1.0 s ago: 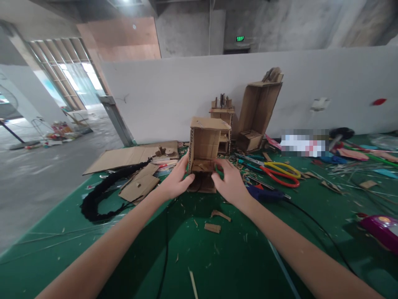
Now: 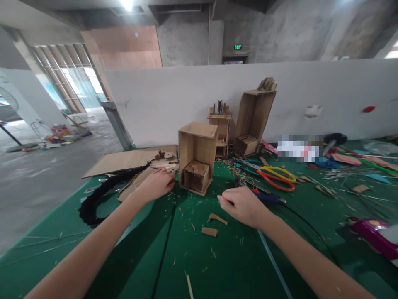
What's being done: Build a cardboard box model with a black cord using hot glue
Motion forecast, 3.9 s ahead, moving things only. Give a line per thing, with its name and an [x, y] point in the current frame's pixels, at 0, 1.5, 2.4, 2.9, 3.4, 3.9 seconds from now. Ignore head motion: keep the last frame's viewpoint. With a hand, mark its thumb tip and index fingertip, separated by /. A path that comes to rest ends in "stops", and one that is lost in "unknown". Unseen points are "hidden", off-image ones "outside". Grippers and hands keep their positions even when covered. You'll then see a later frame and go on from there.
thin black cord: [167, 241] [151, 228] [156, 229] [149, 255] [147, 257] [145, 258]
blue hot glue gun: [266, 198] [266, 198] [266, 198] [266, 198] [254, 199] [246, 187]
left hand: [173, 182]/[174, 183] [185, 184]/[179, 187] [199, 182]/[200, 184] [220, 196]/[222, 205] [219, 203]/[222, 209] [213, 194]/[207, 210]
right hand: [222, 197]/[231, 208] [221, 203]/[220, 210] [217, 205]/[222, 214] [213, 205]/[207, 185] [270, 204]/[254, 195] [264, 186]/[249, 184]

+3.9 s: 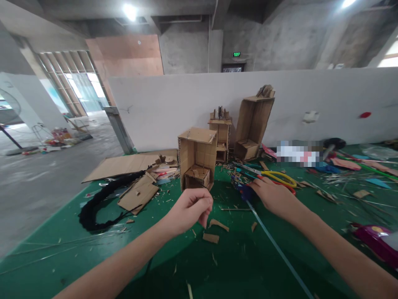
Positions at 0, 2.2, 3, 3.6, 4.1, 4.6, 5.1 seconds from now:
open cardboard box model: [198, 160] [198, 160] [198, 160] [198, 160] [198, 160] [197, 164] [178, 181]
thin black cord: [149, 266] hidden [188, 213] [185, 217] [186, 215] [180, 212] hidden
blue hot glue gun: [247, 192] hidden [259, 191] stops
right hand: [265, 191]/[250, 189] [219, 184]/[204, 153] [194, 181]/[182, 181] [196, 168]/[203, 179] [200, 164]/[211, 179] [206, 135]/[200, 131] [203, 144]/[201, 145]

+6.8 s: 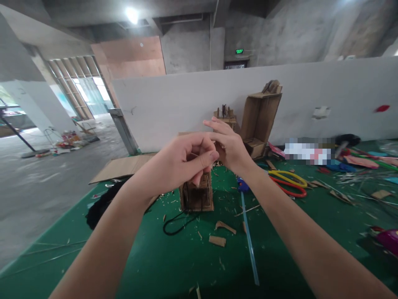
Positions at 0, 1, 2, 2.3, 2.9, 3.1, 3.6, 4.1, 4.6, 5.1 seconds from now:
thin black cord: [180, 219] [182, 212] [193, 212] [193, 211] [191, 213] [190, 214] [186, 214] [187, 214] [187, 211] [192, 217]
thin metal pick tool: [247, 211] [239, 213] [209, 156] [209, 157] [206, 163] [204, 164] [241, 230] stops
left hand: [218, 155]/[214, 165] [203, 148]/[204, 152] [205, 154]/[211, 156] [205, 155]/[208, 164] [203, 164]/[199, 176] [204, 164]/[201, 176] [197, 162]/[196, 168] [201, 172]/[204, 176] [210, 157]/[221, 157] [221, 142]/[219, 147]
right hand: [213, 142]/[199, 138] [240, 201]/[235, 203] [210, 157]/[199, 147] [210, 159]/[198, 148] [207, 165]/[198, 156] [205, 166]/[196, 156] [221, 199]/[214, 191] [212, 168]/[204, 168] [217, 148]/[217, 158] [226, 151]/[220, 156]

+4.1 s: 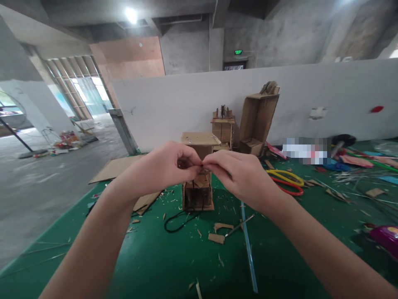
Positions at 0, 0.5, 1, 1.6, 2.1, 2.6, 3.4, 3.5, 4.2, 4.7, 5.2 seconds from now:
thin black cord: [187, 210] [187, 208] [192, 213] [196, 209] [197, 210] [196, 209] [203, 207] [203, 207] [202, 202] [202, 198] [204, 201]
left hand: [200, 170]/[203, 174] [209, 156]/[220, 156] [220, 142]/[218, 146] [210, 151]/[208, 148] [219, 149]/[213, 148] [214, 149]/[213, 150] [214, 149]/[217, 145] [213, 149]/[216, 145] [209, 150]/[209, 149] [202, 149]/[205, 148] [199, 144]/[202, 142]
right hand: [211, 167]/[203, 166] [216, 147]/[215, 157] [224, 150]/[219, 155] [219, 153]/[213, 155] [218, 146]/[216, 150] [217, 149]/[214, 151] [219, 145]/[216, 151] [219, 145]/[215, 150] [218, 152]/[212, 149] [218, 153]/[206, 146] [216, 161]/[203, 136]

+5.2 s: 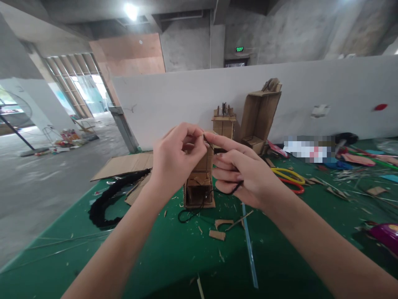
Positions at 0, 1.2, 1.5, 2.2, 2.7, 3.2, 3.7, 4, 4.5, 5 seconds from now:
thin black cord: [205, 198] [213, 196] [238, 212] [223, 207] [205, 206] [208, 201] stops
thin metal pick tool: [239, 221] [239, 221] [239, 221] [239, 221] [243, 205] [211, 137] [210, 146] [206, 147] [207, 147] [210, 146]
left hand: [200, 141]/[203, 139] [208, 142]/[216, 134] [201, 144]/[211, 139] [194, 153]/[199, 156] [196, 164]/[194, 169] [195, 149]/[197, 144] [197, 149]/[200, 143] [195, 149]/[200, 142] [198, 150]/[201, 145] [200, 146]/[203, 142]
right hand: [218, 158]/[204, 133] [225, 154]/[209, 129] [226, 157]/[208, 131] [231, 178]/[215, 163] [240, 198]/[235, 201] [210, 146]/[196, 143] [209, 155]/[196, 144] [208, 154]/[196, 145] [209, 154]/[196, 147] [211, 154]/[198, 142]

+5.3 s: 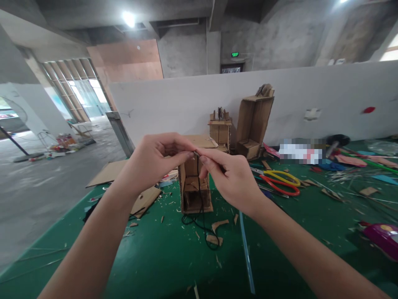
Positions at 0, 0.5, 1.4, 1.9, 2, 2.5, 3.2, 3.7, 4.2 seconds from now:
open cardboard box model: [195, 178] [195, 178] [197, 176] [208, 192] stops
thin black cord: [203, 209] [203, 209] [202, 210] [221, 213] [223, 211] [222, 212] [226, 211] stops
left hand: [194, 154]/[197, 151] [194, 155]/[199, 150] [191, 148]/[194, 139] [186, 139]/[189, 144] [187, 140]/[190, 145] [188, 142]/[191, 147] [186, 144]/[189, 148] [186, 145]/[190, 149] [187, 149]/[188, 152]
right hand: [206, 159]/[192, 150] [205, 160]/[193, 153] [203, 157]/[195, 155] [197, 149]/[196, 153] [198, 150]/[197, 154] [197, 151]/[197, 153] [197, 154]/[196, 154] [200, 156]/[195, 153] [193, 154]/[192, 152]

